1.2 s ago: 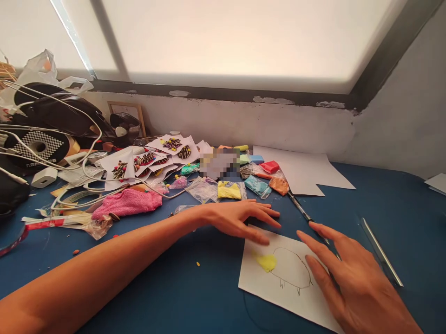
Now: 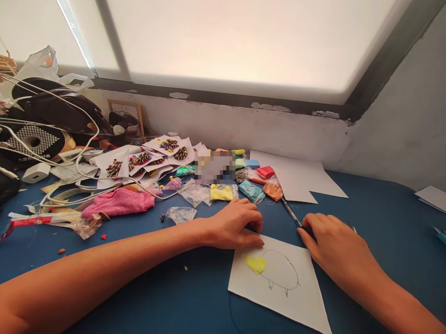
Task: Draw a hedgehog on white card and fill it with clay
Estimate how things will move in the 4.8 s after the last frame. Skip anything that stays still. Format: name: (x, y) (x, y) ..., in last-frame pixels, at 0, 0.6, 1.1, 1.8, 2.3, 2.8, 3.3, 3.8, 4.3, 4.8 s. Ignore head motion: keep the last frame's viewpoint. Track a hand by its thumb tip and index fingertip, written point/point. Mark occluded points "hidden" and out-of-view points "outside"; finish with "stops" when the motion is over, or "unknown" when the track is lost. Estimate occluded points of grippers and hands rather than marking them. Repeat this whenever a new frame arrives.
white card with hedgehog drawing and yellow clay: (277, 277) (281, 266) (282, 266) (281, 271) (280, 271) (280, 271) (285, 269) stops
black and clear pen: (295, 218) (351, 251) (346, 259) (338, 265) (329, 262) (328, 263) (341, 265) (359, 271) (355, 267) (361, 247)
left hand: (264, 247)/(257, 234) (259, 236)/(259, 235) (270, 292)/(286, 233) (265, 298)/(290, 238) stops
right hand: (303, 226)/(308, 236) (302, 241)/(292, 247) (295, 241)/(300, 264) (290, 247)/(289, 265) (285, 249)/(284, 263) (284, 251)/(284, 264) (294, 246)/(295, 259) (302, 245)/(300, 248) (301, 245)/(299, 262) (315, 231)/(308, 236)

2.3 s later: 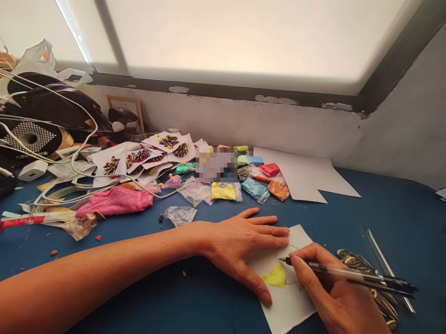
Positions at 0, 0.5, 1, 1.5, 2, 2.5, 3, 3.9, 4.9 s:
white card with hedgehog drawing and yellow clay: (289, 281) (288, 281) (293, 279) (299, 278) (293, 278) (294, 276) (289, 275) (285, 276) (292, 307)
black and clear pen: (348, 275) (346, 275) (363, 280) (383, 286) (380, 283) (386, 258) (354, 274) (341, 274) (375, 291)
right hand: (294, 256)/(292, 271) (293, 258)/(292, 273) (305, 254)/(305, 268) (312, 252)/(310, 254) (313, 253)/(309, 270) (328, 236)/(318, 241) (298, 249)/(298, 261) (288, 254)/(288, 266) (313, 260)/(314, 262)

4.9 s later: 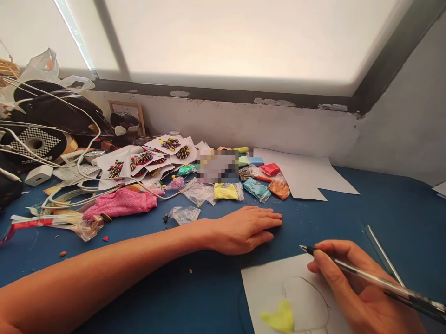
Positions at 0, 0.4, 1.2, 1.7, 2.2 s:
white card with hedgehog drawing and yellow clay: (296, 299) (306, 303) (308, 307) (289, 285) (284, 283)
black and clear pen: (373, 279) (380, 272) (384, 277) (379, 286) (352, 280)
left hand: (275, 240)/(285, 227) (280, 280)/(264, 263) (283, 280)/(273, 272) (265, 238)/(263, 245) (268, 239)/(266, 243)
right hand: (315, 253)/(315, 255) (315, 243)/(316, 249) (317, 244)/(316, 249) (313, 257)/(312, 262) (295, 257)/(293, 269)

